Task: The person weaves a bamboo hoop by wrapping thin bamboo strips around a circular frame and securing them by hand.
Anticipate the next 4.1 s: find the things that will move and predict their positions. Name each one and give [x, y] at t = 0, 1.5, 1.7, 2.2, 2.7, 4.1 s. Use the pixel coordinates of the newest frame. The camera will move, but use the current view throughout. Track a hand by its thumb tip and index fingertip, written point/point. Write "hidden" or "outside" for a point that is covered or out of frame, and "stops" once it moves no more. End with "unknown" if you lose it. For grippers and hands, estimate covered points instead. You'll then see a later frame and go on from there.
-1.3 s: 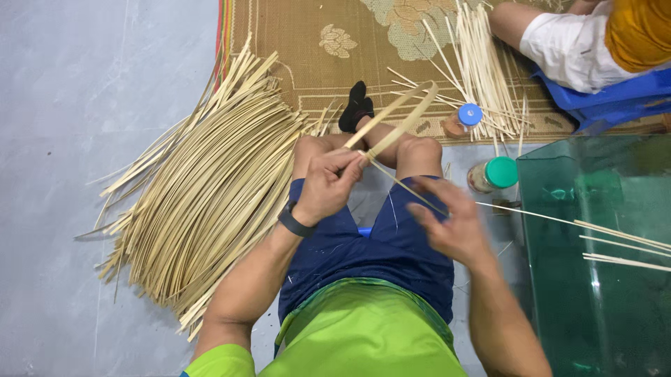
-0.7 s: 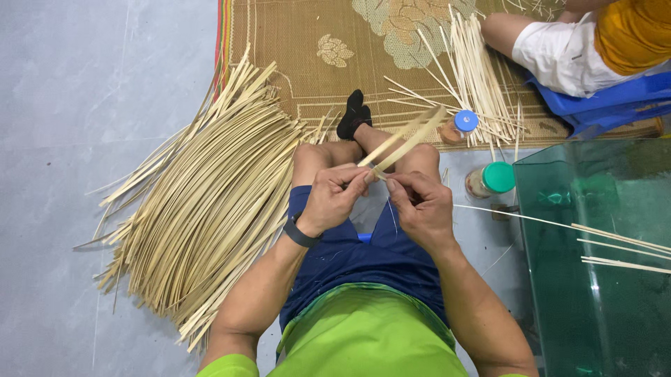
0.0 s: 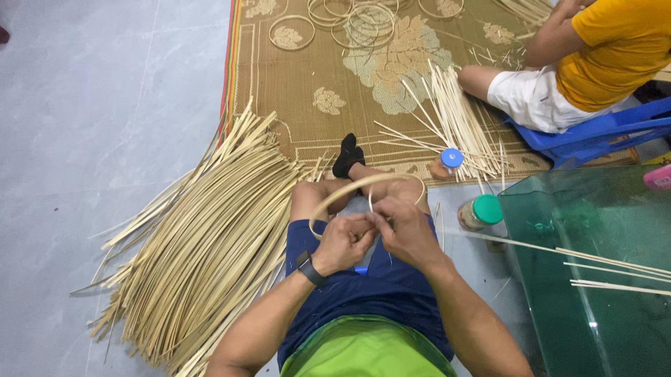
bamboo hoop: [367, 204] [409, 258] [412, 219] [366, 174] [373, 194] [290, 262]
thin bamboo binding strip: [372, 204] [405, 210] [372, 211] [342, 266] [375, 220] [325, 236]
left hand: [373, 231]/[373, 229] [381, 265]/[388, 268] [379, 258]/[387, 255] [340, 216]/[347, 216] [356, 238]/[364, 226] [315, 230]/[318, 230]
right hand: [368, 219]/[374, 214] [387, 203]/[388, 213] [387, 194]/[383, 222] [354, 262]/[357, 260] [352, 226]/[356, 214] [326, 246]/[324, 244]

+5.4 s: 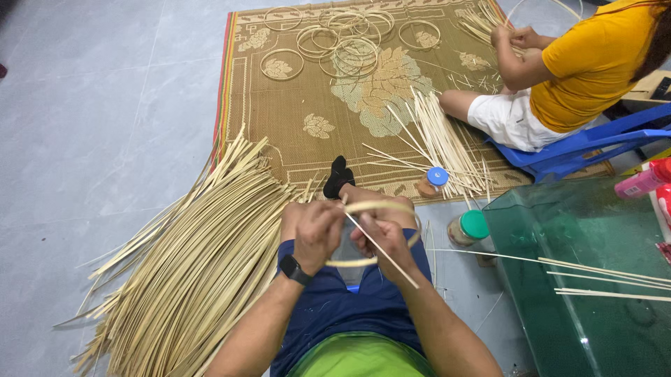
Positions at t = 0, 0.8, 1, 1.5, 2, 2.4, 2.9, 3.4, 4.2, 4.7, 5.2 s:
bamboo hoop: [369, 235] [358, 219] [403, 222] [451, 304] [354, 250] [381, 283] [380, 285] [379, 278] [366, 218] [359, 217] [365, 72]
thin bamboo binding strip: [382, 249] [361, 240] [380, 208] [414, 161] [365, 240] [351, 232] [358, 228] [379, 226] [445, 201] [449, 157] [422, 166]
left hand: [338, 216]/[338, 210] [325, 220]/[324, 211] [371, 238]/[366, 238] [387, 264]/[381, 267] [312, 212]/[319, 215] [330, 222]/[342, 233] [317, 210]/[327, 253] [329, 226]/[330, 247] [290, 187]/[301, 205] [287, 189]/[295, 207] [245, 260]/[249, 258]
right hand: [368, 219]/[357, 239] [368, 244]/[362, 252] [384, 169]/[382, 186] [428, 121]/[416, 129] [359, 240]/[357, 236] [341, 237]/[355, 228] [334, 242]/[347, 237] [365, 222]/[379, 214] [437, 176]/[413, 187] [414, 179]/[399, 189] [406, 159]/[397, 159]

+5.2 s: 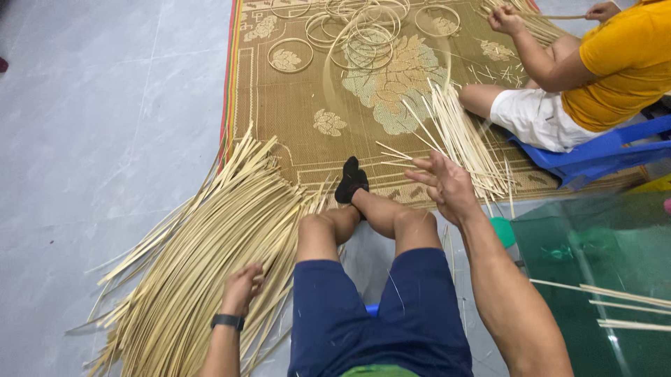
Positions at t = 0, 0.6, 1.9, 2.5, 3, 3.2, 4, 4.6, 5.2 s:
bamboo strip bent into a hoop: hidden hidden [353, 271] [419, 284] [353, 274] [355, 273] [356, 280] [369, 192] [389, 160]
thin bamboo binding strip: [449, 173] [416, 228] [502, 216] [632, 260] [410, 279] [385, 288] [379, 292] [419, 229] [422, 223]
left hand: [257, 266]/[262, 263] [267, 277]/[253, 275] [305, 286]/[306, 280] [194, 265]/[193, 263] [290, 230]/[289, 240] [334, 231]/[320, 243] [367, 261]/[362, 270] [341, 221]/[346, 237] [368, 220]/[376, 214]
right hand: [431, 164]/[421, 164] [423, 242]/[428, 239] [497, 221]/[500, 210] [616, 228]/[646, 212] [426, 247]/[407, 241] [414, 255]/[384, 247] [386, 272]/[385, 259] [450, 240]/[442, 232] [435, 240]/[438, 234]

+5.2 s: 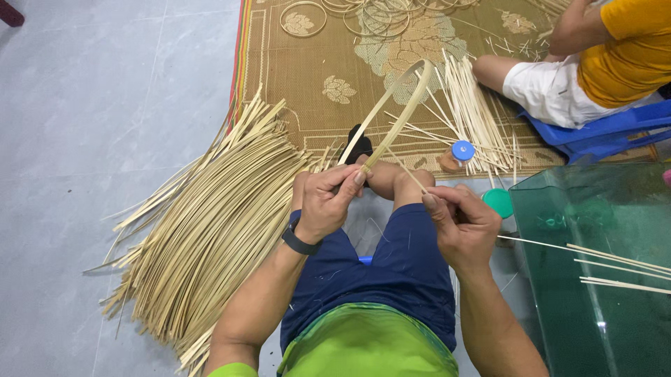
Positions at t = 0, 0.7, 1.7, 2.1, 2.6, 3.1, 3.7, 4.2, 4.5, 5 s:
bamboo strip bent into a hoop: [386, 117] [388, 125] [365, 183] [394, 166] [426, 240] [378, 143] [351, 164] [431, 228] [380, 178] [429, 204]
thin bamboo binding strip: [414, 180] [401, 189] [335, 166] [378, 215] [381, 163] [369, 240] [375, 213] [378, 222] [335, 200] [400, 186]
left hand: [362, 176]/[370, 171] [360, 179]/[370, 170] [370, 206]/[371, 209] [367, 196]/[374, 198] [394, 258]/[402, 261] [352, 195]/[360, 196] [355, 208]/[364, 200] [384, 255]/[389, 261] [359, 212]/[368, 203] [377, 200]/[380, 192]
right hand: [425, 197]/[429, 192] [412, 200]/[416, 197] [403, 202]/[408, 189] [391, 242]/[388, 241] [385, 190]/[375, 203] [376, 236]/[373, 230] [376, 219]/[375, 202] [384, 204]/[382, 209] [377, 203]/[369, 205] [381, 199]/[372, 197]

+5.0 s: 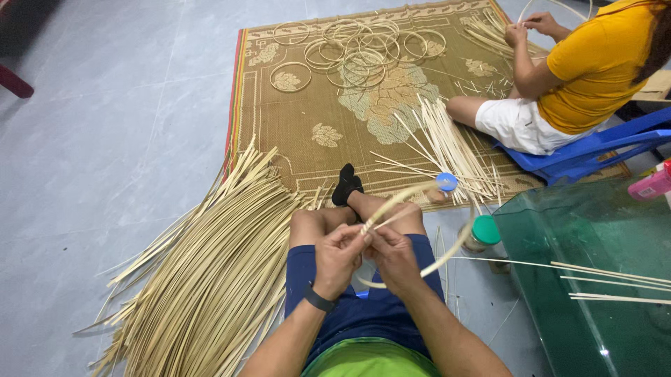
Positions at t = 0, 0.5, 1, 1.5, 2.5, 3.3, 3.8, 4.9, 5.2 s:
bamboo strip bent into a hoop: [416, 236] [366, 285] [330, 292] [324, 295] [368, 238] [425, 253] [370, 260] [375, 286] [373, 272]
thin bamboo binding strip: [388, 220] [346, 260] [352, 248] [324, 240] [343, 246] [372, 206] [359, 227] [355, 238] [385, 227]
left hand: [368, 235]/[370, 227] [336, 261]/[340, 261] [341, 246]/[346, 245] [338, 245]/[340, 256] [337, 229]/[342, 224] [376, 230]/[372, 240] [334, 224]/[336, 230] [332, 217]/[345, 227] [323, 221]/[331, 240]
right hand: [371, 234]/[363, 233] [345, 256]/[344, 250] [351, 249]/[352, 245] [350, 248]/[353, 246] [347, 266]/[352, 281] [370, 170]/[372, 194] [367, 244]/[369, 251] [356, 233]/[355, 212] [384, 214]/[391, 214]

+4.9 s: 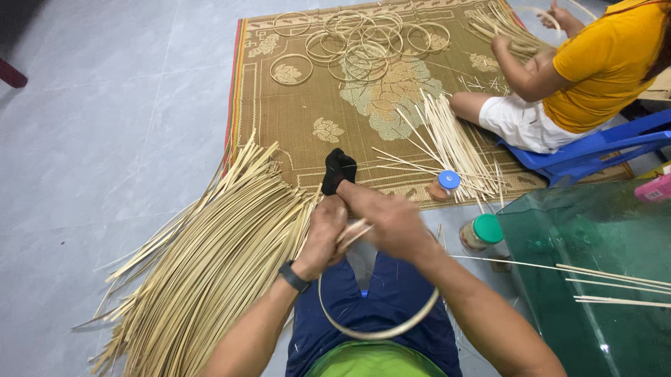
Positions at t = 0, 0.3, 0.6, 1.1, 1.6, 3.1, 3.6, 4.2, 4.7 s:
bamboo strip bent into a hoop: [377, 281] [372, 267] [372, 277] [381, 259] [381, 233] [337, 188] [308, 207] [312, 17] [312, 17]
thin bamboo binding strip: [359, 232] [389, 222] [387, 226] [447, 221] [478, 214] [427, 232] [372, 231] [409, 245] [409, 244]
left hand: [335, 211]/[348, 222] [326, 216]/[333, 235] [331, 219]/[330, 240] [328, 203]/[326, 225] [310, 198]/[316, 218] [268, 211]/[280, 228] [251, 269]/[259, 268] [269, 279]/[255, 275] [240, 270]/[237, 272]
right hand: [360, 227]/[359, 206] [388, 208]/[395, 209] [385, 221]/[403, 228] [432, 202]/[434, 230] [455, 206]/[433, 224] [414, 217]/[398, 241] [372, 205]/[374, 210] [404, 239]/[407, 234] [405, 239]/[410, 235]

